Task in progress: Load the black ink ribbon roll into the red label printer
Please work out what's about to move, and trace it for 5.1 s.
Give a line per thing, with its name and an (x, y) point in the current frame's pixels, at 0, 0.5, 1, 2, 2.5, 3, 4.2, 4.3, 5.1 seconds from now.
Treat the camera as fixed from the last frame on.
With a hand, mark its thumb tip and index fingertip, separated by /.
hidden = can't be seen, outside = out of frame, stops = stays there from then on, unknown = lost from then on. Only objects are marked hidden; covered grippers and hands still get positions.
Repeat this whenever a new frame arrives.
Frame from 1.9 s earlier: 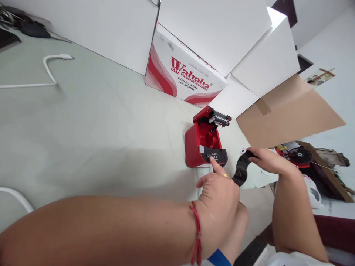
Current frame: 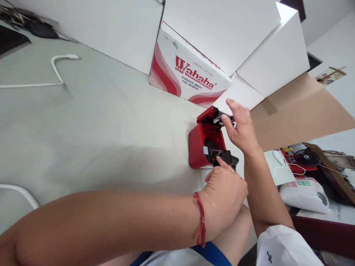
black ink ribbon roll: (211, 146) hidden hidden hidden hidden (213, 145) hidden hidden (218, 181)
black ink ribbon roll: hidden hidden hidden hidden hidden (234, 175) (234, 175) (233, 170) (235, 160)
right hand: (223, 116)/(221, 104) (229, 152)/(215, 146) (232, 150)/(217, 146) (219, 159)/(204, 154) (218, 162)/(210, 167) (221, 141)/(213, 140) (232, 157)/(225, 149) (232, 157)/(225, 151) (240, 160)/(229, 153)

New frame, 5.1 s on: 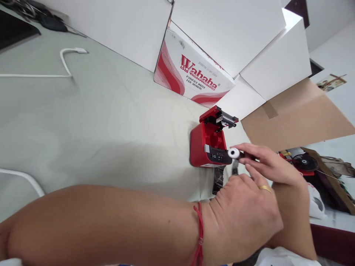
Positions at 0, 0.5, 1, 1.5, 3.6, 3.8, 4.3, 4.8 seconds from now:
black ink ribbon roll: (240, 154) (211, 142) (208, 145) hidden (212, 143) (212, 143) (236, 136) (235, 161)
left hand: (258, 197)/(256, 179) (227, 184)/(226, 168) (231, 184)/(230, 175) unknown
right hand: (241, 159)/(230, 153) (216, 144)/(207, 143) (226, 124)/(221, 121) (222, 144)/(215, 138) (225, 144)/(215, 142) (223, 141)/(216, 138) (235, 142)/(231, 133) (231, 159)/(224, 154)

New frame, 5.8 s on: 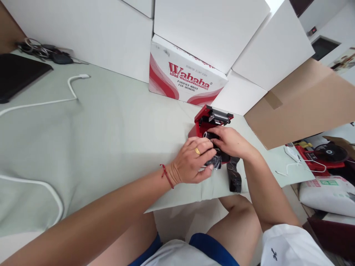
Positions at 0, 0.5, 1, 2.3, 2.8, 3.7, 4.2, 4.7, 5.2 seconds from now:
red label printer: (209, 136) (207, 136) (211, 143) (210, 140) (207, 140) (210, 142) (209, 141) (208, 140) (212, 142)
black ink ribbon roll: (211, 137) (208, 142) hidden (208, 142) (240, 134) (223, 171) stops
black ink ribbon roll: (234, 171) (234, 171) (234, 171) (234, 171) (234, 171) (235, 160) (226, 141) (208, 142) (216, 143)
left hand: (210, 163)/(215, 153) (215, 166)/(218, 161) (207, 150)/(212, 137) (204, 146)/(199, 121) (203, 146)/(199, 120) (202, 145)/(200, 122) (203, 145)/(200, 121) (203, 145)/(201, 122) (206, 121)/(200, 102)
right hand: (212, 138)/(205, 132) (224, 113)/(220, 107) (222, 143)/(212, 142) (215, 139)/(210, 138) (238, 140)/(234, 134) (234, 159)/(227, 152) (227, 144)/(217, 137) (213, 141)/(204, 134) (214, 176)/(211, 163)

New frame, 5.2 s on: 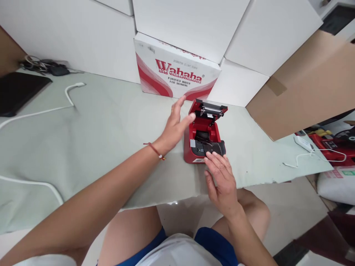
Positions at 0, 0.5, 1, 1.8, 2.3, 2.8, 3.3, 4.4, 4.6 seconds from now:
black ink ribbon roll: (221, 166) (221, 166) (221, 166) (221, 166) (221, 166) (222, 162) (210, 132) (205, 137) (206, 137)
black ink ribbon roll: (202, 137) hidden hidden (203, 137) (244, 141) (233, 151) stops
left hand: (195, 115)/(189, 96) (198, 130)/(204, 130) (198, 140)/(202, 128) (196, 141)/(190, 114) (196, 141)/(192, 116) (196, 140)/(192, 117) (196, 140)/(193, 117) (194, 110)/(190, 100) (195, 93)/(202, 101)
right hand: (209, 172)/(202, 158) (215, 174)/(214, 159) (215, 173)/(211, 161) (207, 134)/(202, 133) (243, 144)/(238, 140) (223, 153)/(218, 150) (214, 136)/(207, 129) (211, 163)/(205, 153) (213, 165)/(206, 154)

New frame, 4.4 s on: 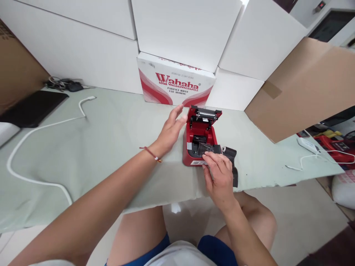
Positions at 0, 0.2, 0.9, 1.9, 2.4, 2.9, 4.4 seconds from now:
black ink ribbon roll: (200, 140) (204, 140) hidden (199, 140) (224, 145) (214, 124) (214, 124)
black ink ribbon roll: (229, 154) (229, 154) (229, 154) (229, 154) (229, 154) (229, 155) (199, 139)
left hand: (188, 116)/(186, 107) (189, 101)/(196, 107) (191, 146)/(195, 140) (190, 147)/(187, 124) stops
right hand: (207, 165)/(200, 155) (209, 167)/(200, 157) (210, 168)/(205, 160) (201, 143)/(199, 140) (220, 144)/(217, 141) (228, 153)/(222, 150) (200, 136)/(192, 133)

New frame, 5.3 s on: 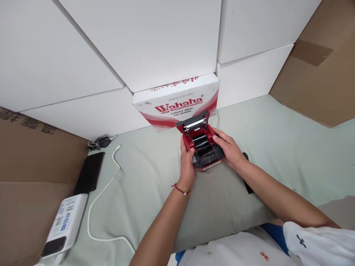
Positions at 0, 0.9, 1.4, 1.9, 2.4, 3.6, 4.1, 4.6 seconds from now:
black ink ribbon roll: (246, 163) (246, 163) (246, 163) (246, 163) (246, 163) (240, 164) (201, 137) (191, 139)
left hand: (194, 148)/(186, 133) (193, 154)/(180, 133) (192, 154)/(181, 136) (195, 154)/(179, 135) stops
right hand: (211, 136)/(208, 127) (208, 113)/(206, 97) (214, 144)/(204, 140) (212, 153)/(201, 143) (205, 137)/(201, 136) (239, 163)/(229, 163) (205, 140)/(199, 137) (198, 143)/(191, 144)

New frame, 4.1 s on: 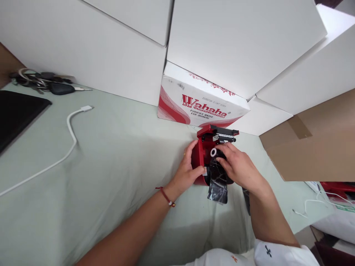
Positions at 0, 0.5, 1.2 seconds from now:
black ink ribbon roll: (218, 154) (210, 153) (210, 153)
right hand: (220, 158)/(213, 151) (216, 160)/(206, 157) (226, 190)/(218, 185)

